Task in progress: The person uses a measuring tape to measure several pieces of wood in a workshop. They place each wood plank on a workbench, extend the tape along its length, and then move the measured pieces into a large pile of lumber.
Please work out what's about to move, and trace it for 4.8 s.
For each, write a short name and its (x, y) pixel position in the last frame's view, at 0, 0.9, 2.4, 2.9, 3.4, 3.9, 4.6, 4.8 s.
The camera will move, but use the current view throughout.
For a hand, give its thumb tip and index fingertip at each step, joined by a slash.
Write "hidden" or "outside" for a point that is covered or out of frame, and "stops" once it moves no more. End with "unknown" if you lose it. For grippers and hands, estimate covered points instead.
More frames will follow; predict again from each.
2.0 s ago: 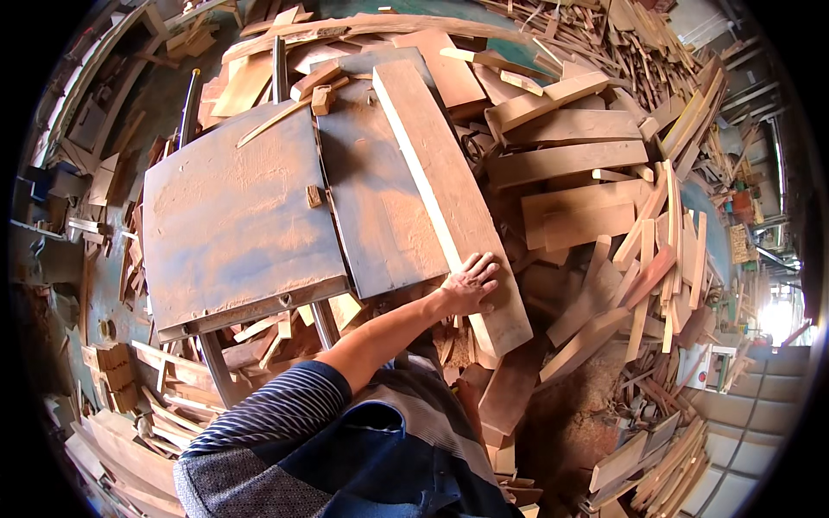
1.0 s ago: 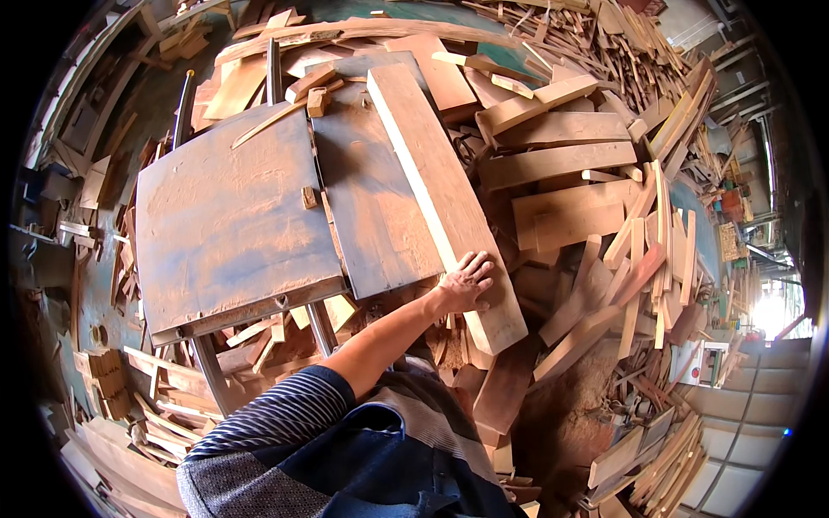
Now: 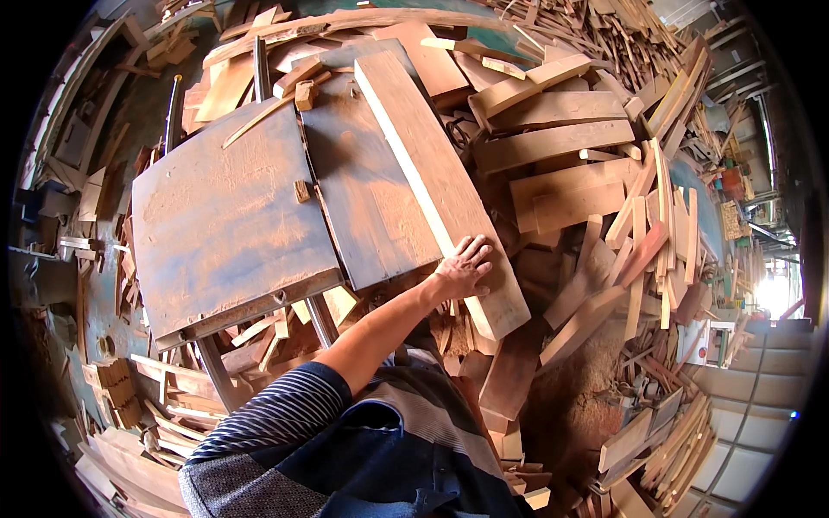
right hand: (447, 385)/(451, 383) (451, 383)/(454, 385) (466, 402)/(470, 402) (469, 403)/(474, 400) (460, 408)/(468, 403) (458, 398)/(465, 392) (454, 392)/(463, 390) (453, 392)/(462, 390)

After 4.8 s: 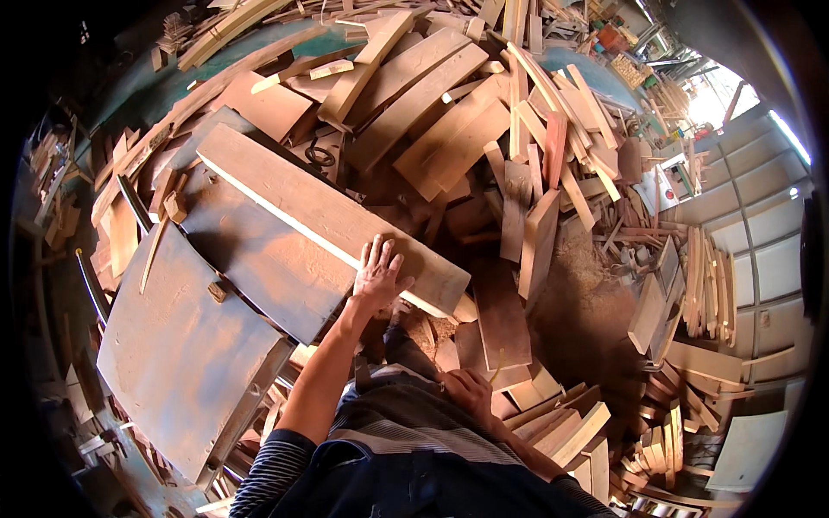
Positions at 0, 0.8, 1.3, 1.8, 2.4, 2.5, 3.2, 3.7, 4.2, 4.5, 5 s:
right hand: (436, 384)/(441, 378) (435, 373)/(435, 366) (432, 372)/(433, 366) stops

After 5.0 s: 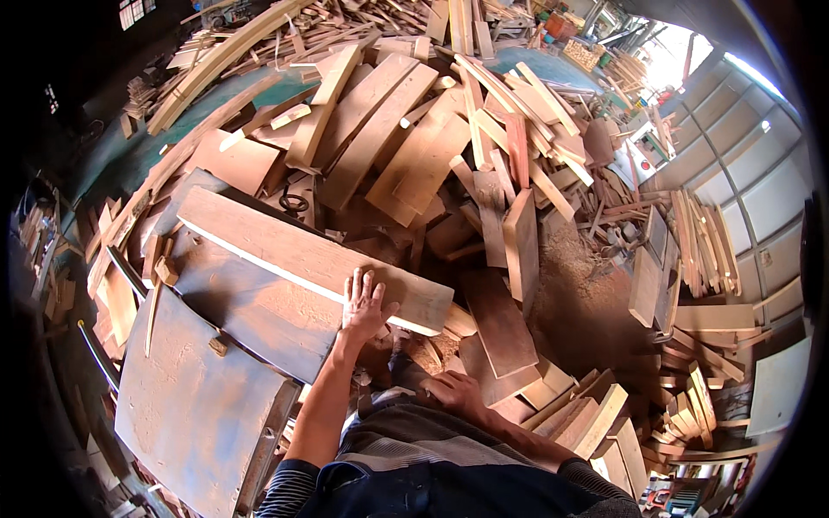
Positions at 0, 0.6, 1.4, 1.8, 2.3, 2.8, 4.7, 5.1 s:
yellow tape measure: hidden hidden hidden hidden (429, 394) (429, 394) (326, 282) (327, 279)
wide reddish-brown board: (500, 322) (500, 322) (500, 322) (500, 322) (500, 322) (500, 322) (496, 341) (488, 352)
left hand: (396, 305)/(380, 282) (395, 306)/(379, 283) (395, 304)/(378, 282) (393, 306)/(376, 283) (392, 303)/(376, 280) (390, 303)/(375, 280) (331, 270)/(314, 264) (336, 266)/(316, 263)
right hand: (423, 394)/(425, 386) (425, 392)/(427, 385) (424, 391)/(426, 384) (421, 394)/(425, 387) (424, 392)/(429, 385) (422, 391)/(428, 385) (521, 347)/(530, 343) (514, 347)/(516, 347)

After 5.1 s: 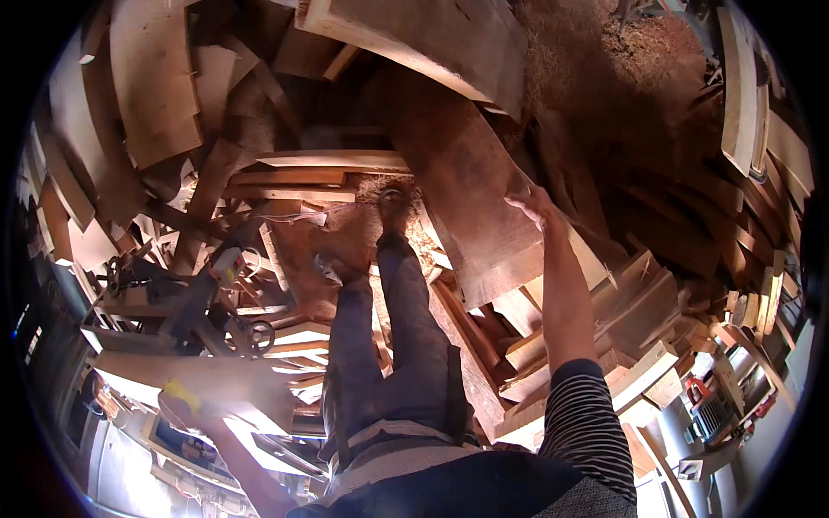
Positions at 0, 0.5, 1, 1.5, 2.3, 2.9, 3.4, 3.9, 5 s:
yellow tape measure: (180, 396) (197, 369) (200, 375) (196, 364) (191, 354) (194, 347) (193, 344) (186, 350) (186, 371)
wide reddish-brown board: (466, 201) (449, 167) (449, 188) (466, 243) (474, 245) (474, 245) (474, 245) (485, 245) (460, 230)
left hand: (170, 388)/(164, 385) (180, 367)/(178, 361) (185, 370)/(182, 363) (180, 362)/(178, 350) (179, 356)/(173, 336) (181, 349)/(174, 328) (180, 345)/(171, 327) (170, 349)/(166, 335) (166, 370)/(169, 358)
right hand: (504, 198)/(511, 184) (474, 170)/(487, 169) (471, 204)/(495, 213) (494, 300)/(515, 306) (459, 357)/(465, 356) (408, 376)/(410, 369) (438, 371)/(442, 371) (463, 333)/(466, 320) (478, 274)/(491, 268)

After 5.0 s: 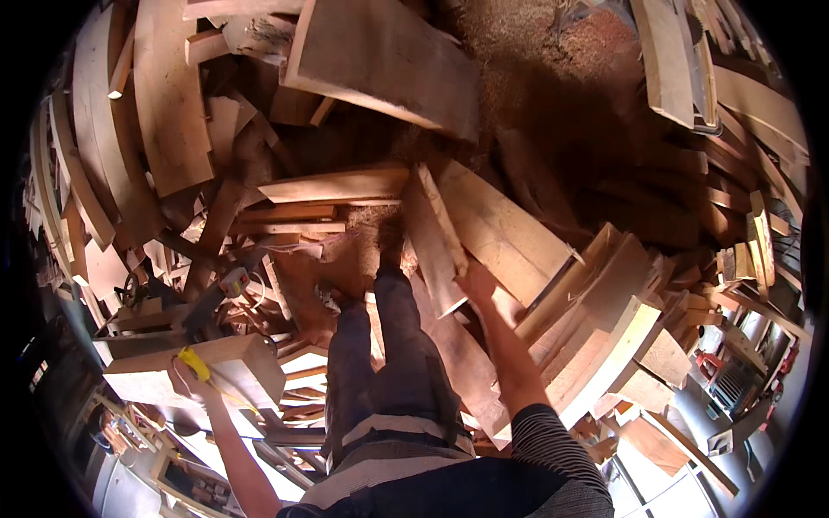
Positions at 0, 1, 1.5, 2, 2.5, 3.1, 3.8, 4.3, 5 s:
yellow tape measure: (192, 364) (195, 319) (203, 310) (198, 331) (284, 398) (308, 394) (312, 398) (310, 408) (320, 428)
wide reddish-brown board: (434, 240) (622, 397) (619, 417) (610, 428) stops
left hand: (173, 359)/(178, 352) (179, 318)/(177, 309) (181, 312)/(176, 302) (181, 329)/(179, 318) (267, 401)/(270, 381) (292, 389)/(299, 366) (294, 389)/(294, 370) (253, 382)/(245, 353) (184, 366)/(192, 364)
right hand: (456, 278)/(468, 272) (625, 457)/(630, 445) (546, 390)/(559, 388) (384, 353)/(385, 338) (288, 428)/(282, 380) (309, 414)/(292, 373) (301, 428)/(288, 380) (304, 441)/(294, 393) (314, 440)/(308, 402)

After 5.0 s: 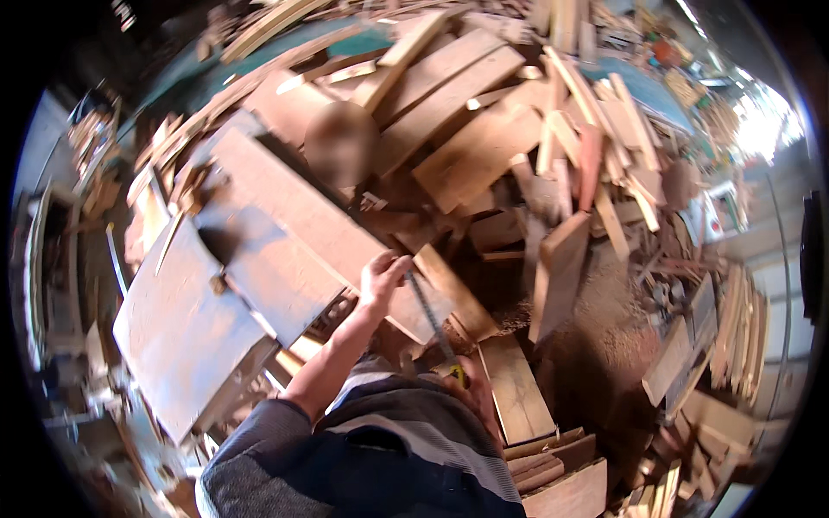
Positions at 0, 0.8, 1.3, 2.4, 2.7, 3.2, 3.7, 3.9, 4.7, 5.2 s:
yellow tape measure: (457, 376) (456, 367) (453, 367) hidden hidden hidden (461, 388) (462, 378) (458, 338) (446, 350)
small wooden block: (219, 285) (219, 285) (219, 285) (219, 285) (211, 287) (221, 292) (217, 377) (187, 416) hidden hidden
left hand: (405, 258)/(403, 263) (416, 277)/(403, 269) (418, 288)/(404, 279) (267, 318)/(264, 320) (227, 290)/(218, 296) (227, 295)/(225, 304) (221, 378)/(223, 385) (192, 413)/(194, 421) (235, 372)/(216, 362) (247, 374)/(238, 375)
right hand: (444, 379)/(451, 360) (447, 372)/(452, 360) (442, 371)/(448, 358) (470, 379)/(480, 368) (451, 394)/(463, 379) (456, 391)/(459, 389) (456, 368)/(453, 369) (452, 359)/(449, 358) (459, 301)/(444, 314) (441, 313)/(432, 320)

